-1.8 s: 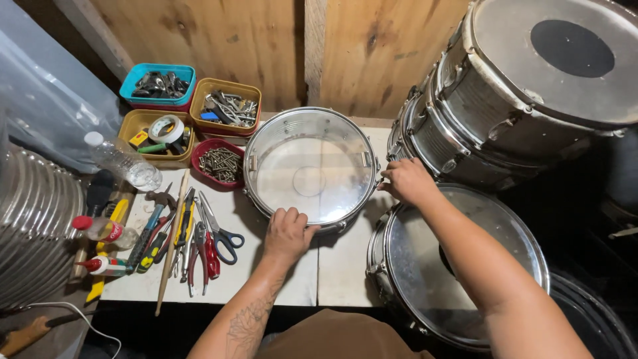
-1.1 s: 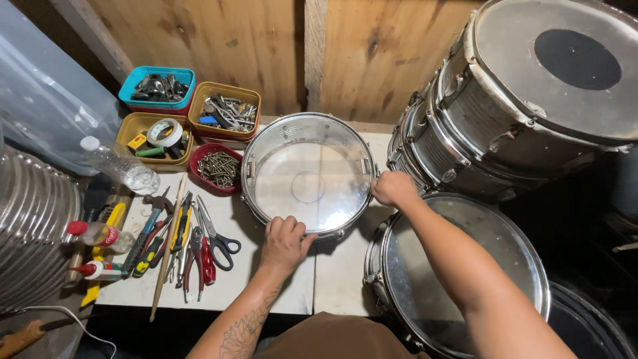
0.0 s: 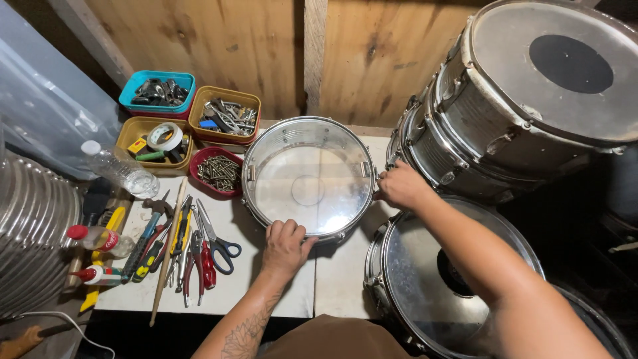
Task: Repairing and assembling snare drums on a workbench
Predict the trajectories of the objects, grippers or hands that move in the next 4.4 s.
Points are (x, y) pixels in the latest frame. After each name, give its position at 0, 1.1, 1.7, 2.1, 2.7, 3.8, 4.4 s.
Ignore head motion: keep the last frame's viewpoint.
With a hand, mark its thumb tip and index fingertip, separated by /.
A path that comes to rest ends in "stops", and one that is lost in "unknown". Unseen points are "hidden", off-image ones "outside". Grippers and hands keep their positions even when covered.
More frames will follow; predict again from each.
small metal drum key: (378, 189) hidden (342, 232) (340, 233) hidden hidden hidden
left hand: (317, 240)/(300, 239) (315, 241)/(300, 239) (312, 244)/(300, 240) (310, 245)/(300, 240) (290, 238)/(272, 231) (278, 275)/(272, 261) (267, 252)/(265, 241)
right hand: (380, 193)/(386, 190) (377, 194)/(375, 195) (349, 238)/(346, 236) (342, 239)/(344, 242) (336, 239)/(349, 233) (293, 237)/(299, 235) (285, 239)/(289, 234)

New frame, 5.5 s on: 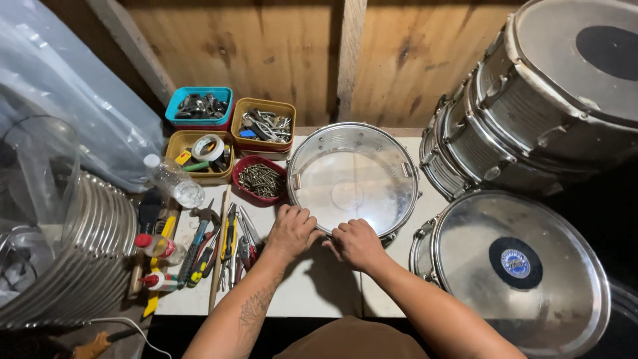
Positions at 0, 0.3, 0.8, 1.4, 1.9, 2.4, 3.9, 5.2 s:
chrome snare drum with clear head: (353, 182) (352, 182) (353, 190) (353, 188) (353, 188) (353, 188) (341, 193) (341, 190)
red tub of tension rods: (260, 181) (260, 181) (260, 181) (256, 179) (262, 165) (262, 153) (262, 159) (262, 159)
left hand: (325, 233)/(308, 226) (330, 235)/(314, 227) (345, 252)/(331, 248) (255, 190)/(261, 202) (271, 179)/(276, 174) (278, 161)/(275, 171) (285, 198)/(278, 204) (294, 217)/(294, 227)
right hand: (329, 244)/(339, 241) (338, 249)/(345, 240) (374, 255)/(383, 245) (374, 256)/(383, 242) (370, 253)/(382, 237) (371, 253)/(383, 239) (362, 248)/(350, 240) (358, 254)/(353, 256)

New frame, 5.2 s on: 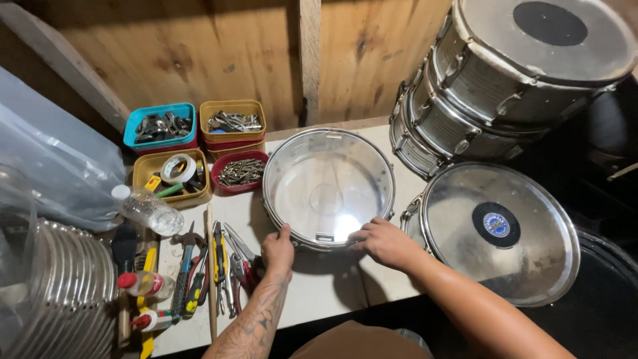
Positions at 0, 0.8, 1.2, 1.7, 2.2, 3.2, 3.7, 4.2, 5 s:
left hand: (286, 225)/(288, 235) (278, 213)/(276, 223) (279, 214)/(279, 224) (280, 213)/(274, 220) (288, 223)/(288, 233) (291, 237)/(285, 234) (345, 198)/(344, 182) (345, 197)/(344, 183) (309, 225)/(300, 212)
right hand: (359, 248)/(353, 251) (372, 245)/(369, 243) (367, 250)/(373, 244) (376, 248)/(372, 242) (382, 218)/(381, 217) (371, 254)/(358, 253) (374, 254)/(360, 254) (373, 255)/(360, 253) (373, 254)/(360, 246)

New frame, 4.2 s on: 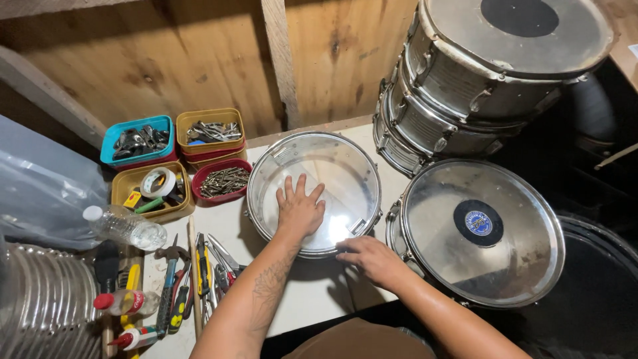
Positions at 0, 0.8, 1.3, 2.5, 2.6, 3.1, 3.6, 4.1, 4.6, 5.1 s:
left hand: (323, 202)/(322, 188) (288, 232)/(279, 219) (284, 248)/(274, 229) (292, 255)/(276, 231) (292, 255)/(276, 231) (291, 256)/(276, 231) (291, 257)/(276, 232) (293, 253)/(276, 239) stops
right hand: (352, 260)/(340, 258) (354, 258)/(341, 251) (352, 259)/(342, 251) (340, 258)/(356, 258) (340, 258)/(356, 258) (339, 257)/(356, 257) (339, 258)/(355, 258) (340, 255)/(354, 252) (339, 255)/(351, 254) (338, 251)/(353, 258)

